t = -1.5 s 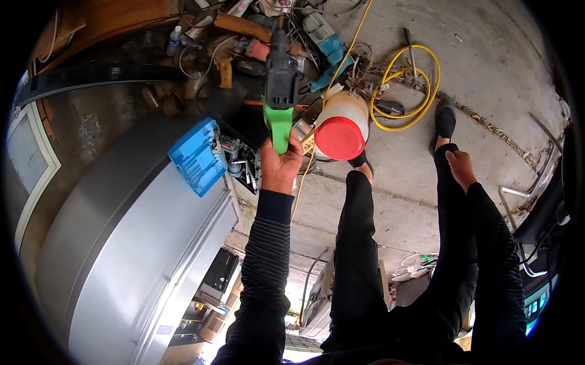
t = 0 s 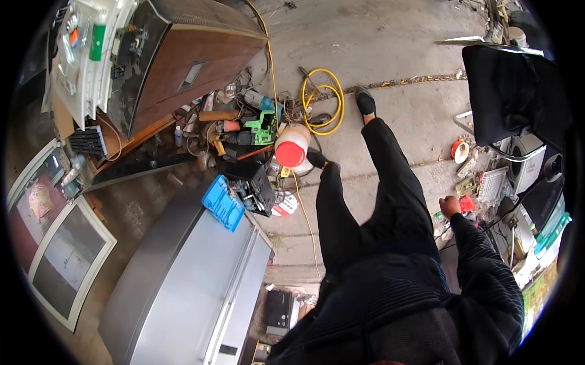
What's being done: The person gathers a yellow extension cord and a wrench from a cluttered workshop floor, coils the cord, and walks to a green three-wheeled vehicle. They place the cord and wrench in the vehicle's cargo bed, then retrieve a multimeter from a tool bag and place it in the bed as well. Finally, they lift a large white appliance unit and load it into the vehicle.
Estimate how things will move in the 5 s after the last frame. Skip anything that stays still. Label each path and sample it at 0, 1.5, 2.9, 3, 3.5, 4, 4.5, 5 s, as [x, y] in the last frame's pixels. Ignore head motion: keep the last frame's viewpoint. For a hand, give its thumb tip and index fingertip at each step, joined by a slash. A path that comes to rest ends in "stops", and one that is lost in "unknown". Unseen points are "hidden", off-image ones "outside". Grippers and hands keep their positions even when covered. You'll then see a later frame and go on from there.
yellow hose with metal ends: [323, 101] [323, 101] [323, 101] [323, 114] [314, 147] [289, 187] [296, 180] [321, 159]
two-handled metal wrench tool: [309, 80] [309, 80] [316, 93] [314, 105] [314, 176] [270, 208] [273, 206] [288, 174]
right hand: [440, 199]/[444, 204] [441, 173]/[437, 176] [325, 102]/[331, 99] [327, 110]/[332, 111] [343, 180]/[344, 177] [305, 209]/[305, 203] [317, 217]/[309, 206] [326, 185]/[327, 178]

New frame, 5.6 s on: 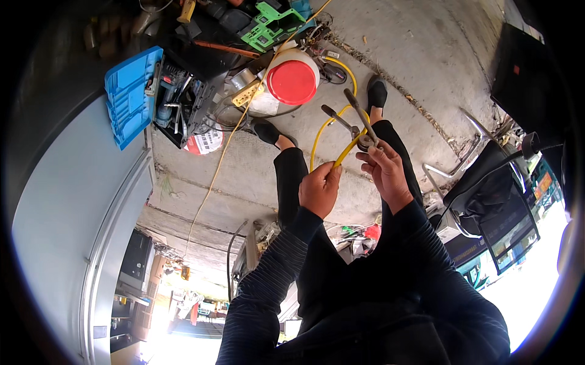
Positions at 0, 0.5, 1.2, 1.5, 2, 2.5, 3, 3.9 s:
yellow hose with metal ends: [334, 141] [312, 123] [320, 131] [283, 168] [315, 240] [359, 241] [443, 318] [516, 303]
two-handled metal wrench tool: [357, 125] [343, 154] [165, 116] hidden hidden hidden hidden hidden
left hand: [338, 168]/[337, 171] [301, 146]/[309, 152] [275, 192]/[282, 189] [267, 199]/[269, 186] [254, 220]/[253, 194] [192, 307]/[182, 303] [104, 292]/[103, 288] [511, 313]/[509, 292]
right hand: [372, 147]/[366, 139] [350, 174]/[350, 164] [164, 103]/[171, 104] [236, 150]/[240, 138] [346, 233]/[335, 245] [473, 208]/[482, 199] unknown

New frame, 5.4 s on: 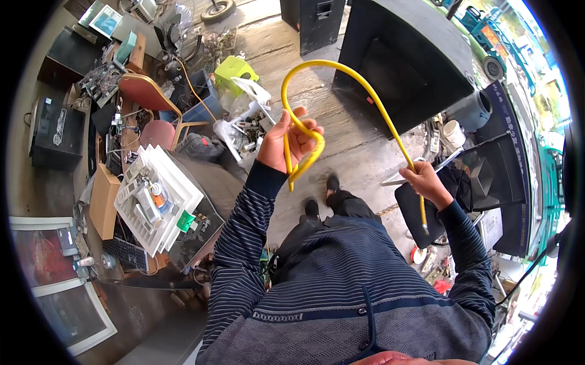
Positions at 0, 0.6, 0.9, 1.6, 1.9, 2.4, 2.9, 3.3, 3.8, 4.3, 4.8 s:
yellow hose with metal ends: [324, 100] [272, 36] [298, 12] outside outside outside outside outside outside outside outside
left hand: [284, 111]/[303, 110] [286, 25]/[289, 31] [297, 37]/[294, 34] outside outside outside outside outside outside outside outside
right hand: [401, 171]/[405, 179] [354, 76]/[353, 73] [335, 3]/[337, 2] outside outside outside outside outside outside outside outside

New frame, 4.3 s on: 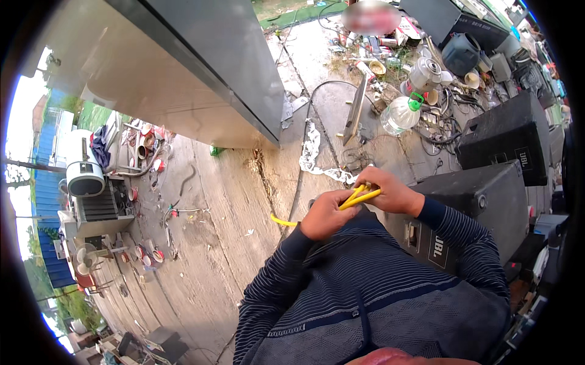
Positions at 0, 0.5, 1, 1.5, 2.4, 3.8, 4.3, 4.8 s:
yellow hose with metal ends: [355, 198] [355, 78] outside outside outside outside outside outside
left hand: [358, 209]/[361, 197] [346, 56]/[350, 56] [357, 16]/[360, 12] outside outside outside outside outside
right hand: [359, 200]/[361, 186] [375, 82]/[370, 96] outside outside outside outside outside outside

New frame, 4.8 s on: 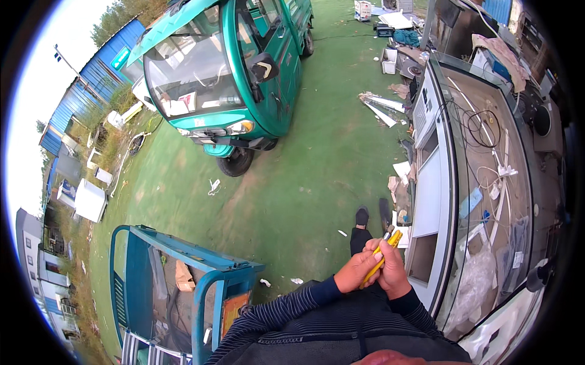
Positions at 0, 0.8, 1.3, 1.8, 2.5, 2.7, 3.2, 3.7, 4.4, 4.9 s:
yellow hose with metal ends: [384, 253] [354, 83] [384, 57] [364, 48] [353, 32] [346, 28] [333, 22] [321, 31] [299, 42] [299, 42]
green vehicle cab door: [276, 62] [276, 62] [276, 62] [276, 62] [249, 60] [246, 58] [270, 42] [311, 80] [292, 57] [292, 57]
left hand: [379, 254]/[381, 269] [373, 92]/[367, 91] [337, 47]/[335, 50] [285, 42]/[281, 47] [281, 48]/[279, 55] [280, 49]/[279, 55] [309, 44]/[302, 47] [360, 73]/[360, 78] [299, 72]/[302, 77] [277, 72]/[282, 74]
right hand: [385, 241]/[374, 249] [365, 84]/[369, 88] [388, 63]/[389, 65] [366, 52]/[370, 53] [356, 35]/[359, 36] [349, 29]/[352, 31] [335, 22]/[337, 23] [323, 28]/[323, 29] [307, 39]/[306, 39] [308, 40]/[309, 40]

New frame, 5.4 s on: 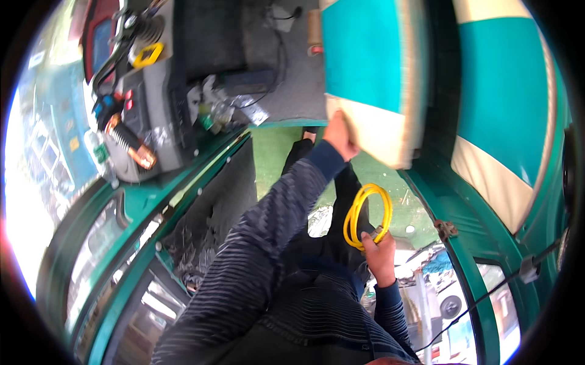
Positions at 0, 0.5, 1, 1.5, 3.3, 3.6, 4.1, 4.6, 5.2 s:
yellow hose with metal ends: [367, 216] [378, 167] [392, 52] hidden hidden hidden hidden hidden hidden
teal and cream hinged seat cushion: [373, 73] outside [457, 12] [400, 96] hidden hidden hidden hidden hidden
left hand: [341, 110]/[359, 110] [260, 109]/[284, 111] [259, 101]/[263, 82] [406, 117]/[379, 63] [458, 280]/[467, 261] [484, 272]/[492, 253] [522, 272]/[526, 260] [542, 138]/[542, 125] [531, 149]/[526, 137]
right hand: [365, 234]/[373, 236] [361, 189]/[366, 190] [337, 189]/[344, 183] [348, 223]/[348, 220] unknown

